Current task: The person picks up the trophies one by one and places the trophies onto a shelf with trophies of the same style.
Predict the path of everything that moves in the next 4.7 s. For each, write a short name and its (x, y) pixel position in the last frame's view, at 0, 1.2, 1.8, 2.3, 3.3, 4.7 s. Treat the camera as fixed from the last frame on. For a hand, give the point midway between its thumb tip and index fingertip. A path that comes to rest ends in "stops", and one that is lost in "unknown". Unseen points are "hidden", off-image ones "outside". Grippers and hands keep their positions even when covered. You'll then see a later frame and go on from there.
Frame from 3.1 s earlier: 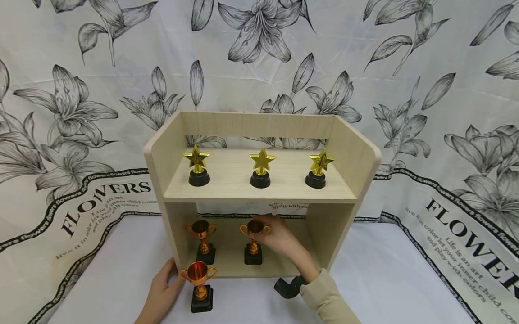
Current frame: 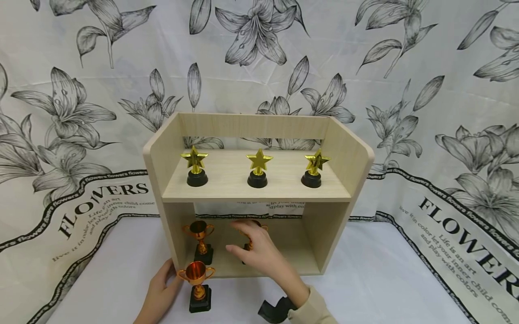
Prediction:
right hand: (236, 234) (218, 243) (207, 253) (200, 263) (199, 269) (201, 269)

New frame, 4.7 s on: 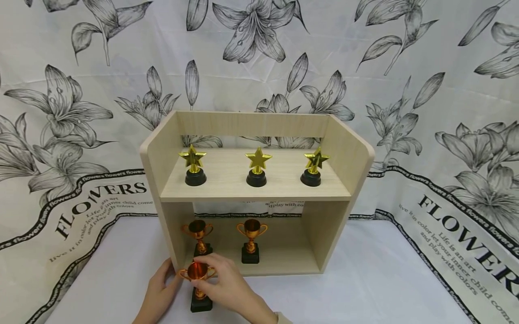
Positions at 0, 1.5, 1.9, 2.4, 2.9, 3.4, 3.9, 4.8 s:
bronze cup trophy with black base: (200, 287) (217, 283) (220, 283) (226, 281) (230, 281) (234, 280) (238, 280) (250, 279)
right hand: (200, 269) (218, 264) (220, 264) (227, 263) (231, 262) (235, 263) (239, 263) (252, 262)

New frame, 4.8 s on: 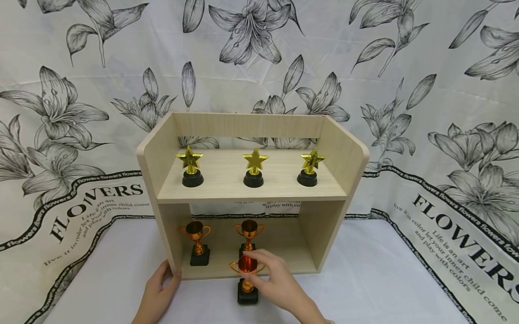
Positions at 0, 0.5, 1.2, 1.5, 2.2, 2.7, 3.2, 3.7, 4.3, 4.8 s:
bronze cup trophy with black base: (247, 279) (254, 279) (262, 276) (266, 275) (275, 273) (281, 270) (286, 267) (291, 262) (293, 255) (293, 250)
right hand: (250, 262) (256, 262) (264, 260) (268, 259) (278, 256) (284, 254) (290, 251) (296, 246) (299, 239) (299, 235)

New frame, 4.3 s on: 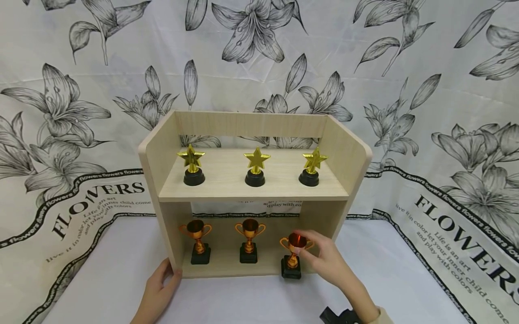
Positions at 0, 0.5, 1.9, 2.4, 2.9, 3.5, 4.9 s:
bronze cup trophy with black base: (294, 255) (294, 250) (293, 243) stops
right hand: (300, 239) (301, 235) (301, 226) stops

